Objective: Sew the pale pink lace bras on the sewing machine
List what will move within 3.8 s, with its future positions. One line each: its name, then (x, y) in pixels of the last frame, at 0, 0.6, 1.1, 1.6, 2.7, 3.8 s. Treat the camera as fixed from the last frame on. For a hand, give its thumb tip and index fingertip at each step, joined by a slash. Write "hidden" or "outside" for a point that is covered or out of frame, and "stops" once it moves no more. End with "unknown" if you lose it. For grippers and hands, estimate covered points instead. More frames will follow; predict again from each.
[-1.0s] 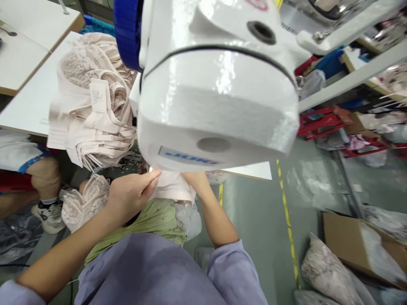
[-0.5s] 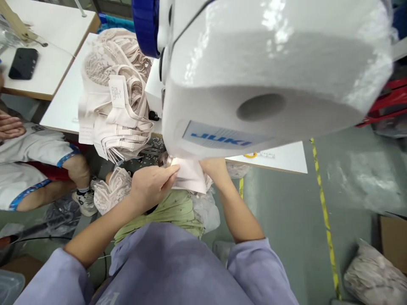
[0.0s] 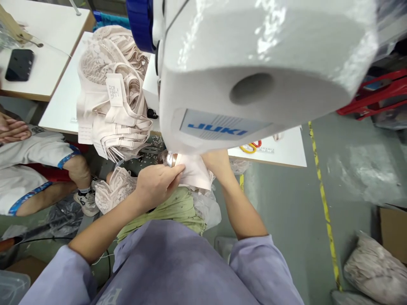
pale pink lace bra: (193, 173) (187, 177) (181, 191) (179, 190) (166, 188) (183, 190)
left hand: (178, 174)/(182, 168) (170, 173)/(176, 170) (175, 200)/(174, 183) (171, 202)/(169, 203) (124, 173)/(122, 181) (170, 188)/(164, 195)
right hand: (195, 142)/(195, 144) (195, 148)/(194, 148) (188, 189)/(184, 184) (178, 220)/(173, 226) (215, 198)/(208, 194) (256, 99)/(259, 97)

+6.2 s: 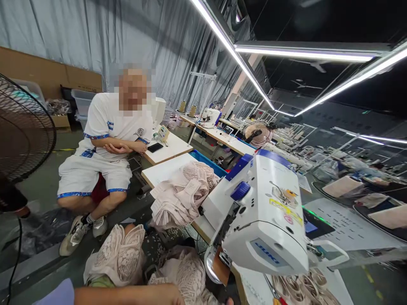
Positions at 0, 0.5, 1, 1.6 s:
pale pink lace bra: (193, 277) (191, 281) (206, 299) (217, 304)
pale pink bra strap: outside outside (222, 295) (229, 289)

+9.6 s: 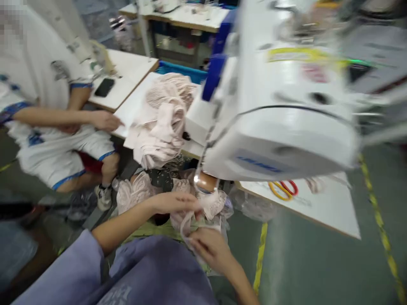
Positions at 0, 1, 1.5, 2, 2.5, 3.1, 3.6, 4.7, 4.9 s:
pale pink lace bra: (200, 208) (174, 201) (187, 193) (183, 192) (180, 192) (184, 191) (186, 191) (192, 192) (194, 192)
pale pink bra strap: (185, 229) hidden hidden hidden (176, 197) (176, 212) (180, 205) (184, 211) (186, 205)
left hand: (199, 207)/(192, 199) (147, 184)/(149, 191) (178, 213)/(171, 219) (181, 208)/(185, 215) (176, 210)/(172, 217) (173, 198)/(175, 203) (181, 202)/(181, 205) (184, 205)/(177, 211) (184, 202)/(175, 207)
right hand: (193, 235)/(191, 240) (185, 216)/(186, 216) (178, 210)/(178, 211) (187, 198)/(188, 198) (178, 214)/(180, 206) (191, 212)/(188, 210) (186, 205)/(183, 201) (188, 209)/(188, 211) (195, 208)/(193, 206)

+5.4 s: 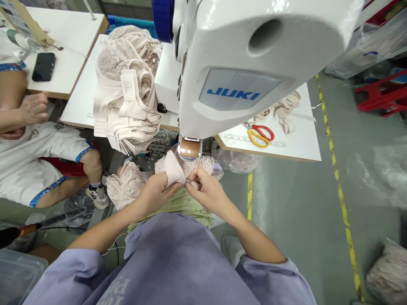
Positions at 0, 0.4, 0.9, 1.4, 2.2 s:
pale pink lace bra: (184, 168) (187, 168) (191, 167) (181, 164) (179, 152)
pale pink bra strap: (188, 182) (185, 184) (188, 181) (201, 158) (197, 155)
left hand: (180, 183)/(172, 190) (185, 182)/(178, 187) (188, 177)/(180, 181) (163, 185)/(161, 149) (179, 167)/(191, 155)
right hand: (188, 185)/(192, 183) (186, 183)/(186, 184) (189, 181)/(188, 182) (198, 164)/(195, 166) (197, 152)/(193, 148)

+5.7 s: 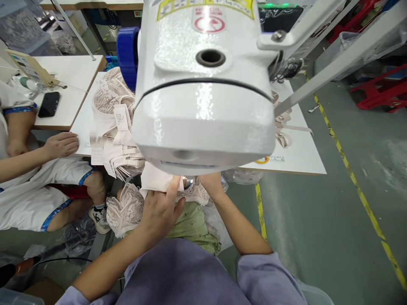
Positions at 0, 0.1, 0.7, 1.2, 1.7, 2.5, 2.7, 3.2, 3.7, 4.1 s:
pale pink lace bra: (170, 183) (171, 183) (185, 201) (186, 197) (175, 196) (185, 194) (188, 196) (176, 198) stops
pale pink bra strap: hidden hidden (202, 198) (187, 201) (172, 204) (173, 200) hidden hidden hidden hidden
red and yellow scissors: (262, 159) (262, 159) (262, 159) (262, 159) (262, 159) (262, 159) (262, 159) (245, 175) (184, 227) (185, 229)
left hand: (182, 197)/(181, 174) (182, 197)/(177, 174) (196, 238)/(190, 207) (180, 208)/(175, 220) (170, 208)/(170, 219) (174, 202)/(172, 214) (176, 198)/(170, 208) (165, 200)/(165, 209) (168, 201)/(168, 211) (163, 205)/(165, 209)

